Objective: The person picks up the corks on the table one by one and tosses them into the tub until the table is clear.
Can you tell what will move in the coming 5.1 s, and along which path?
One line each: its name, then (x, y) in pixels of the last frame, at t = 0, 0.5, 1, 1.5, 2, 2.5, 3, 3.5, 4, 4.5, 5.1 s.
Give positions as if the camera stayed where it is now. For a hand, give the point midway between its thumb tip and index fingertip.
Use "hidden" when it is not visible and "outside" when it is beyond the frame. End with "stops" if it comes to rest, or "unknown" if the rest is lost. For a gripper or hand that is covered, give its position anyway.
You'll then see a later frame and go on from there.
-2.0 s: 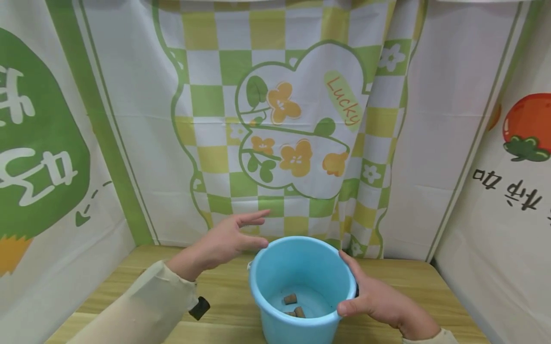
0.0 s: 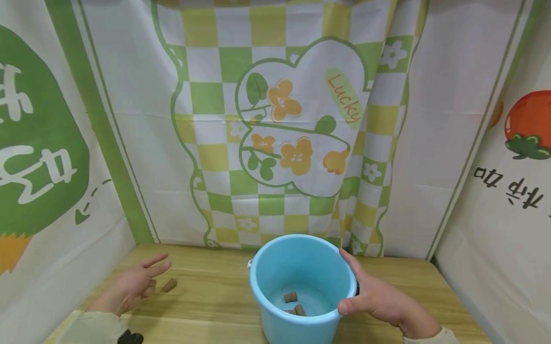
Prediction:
small brown cork: (170, 285) (170, 285) (170, 285) (173, 284) (181, 287) (183, 287) (183, 287) (183, 287) (187, 282) (197, 240) (232, 229)
left hand: (164, 256) (156, 278) (163, 276) (168, 276) (178, 280) (180, 282) (181, 282) (181, 282) (182, 276) (193, 235) (227, 227)
right hand: (328, 268) (328, 268) (328, 268) (329, 268) (328, 267) (329, 268) (327, 270) (326, 281) stops

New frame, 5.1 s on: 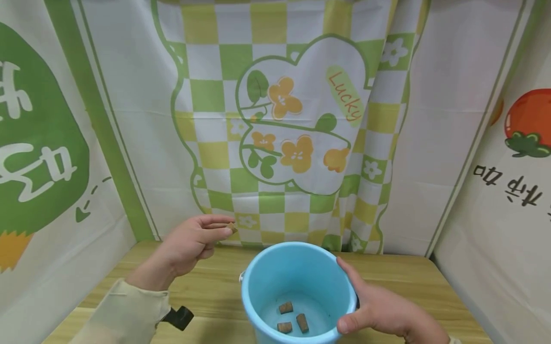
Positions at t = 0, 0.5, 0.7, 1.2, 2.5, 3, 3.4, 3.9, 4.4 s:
small brown cork: (233, 227) (256, 236) (261, 239) (271, 245) (324, 333) stops
left hand: (228, 225) (250, 234) (257, 237) (267, 243) (212, 230) (149, 237) (126, 269) (127, 271) (143, 261)

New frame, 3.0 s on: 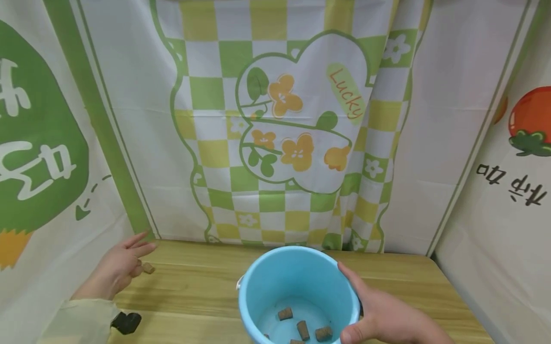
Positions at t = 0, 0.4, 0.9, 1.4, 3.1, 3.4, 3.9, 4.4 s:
small brown cork: (148, 269) (148, 269) (148, 269) (148, 269) hidden (182, 284) (194, 261) (219, 230)
left hand: (149, 236) (126, 268) (127, 269) (143, 260) (176, 268) (176, 277) (191, 253) (215, 226)

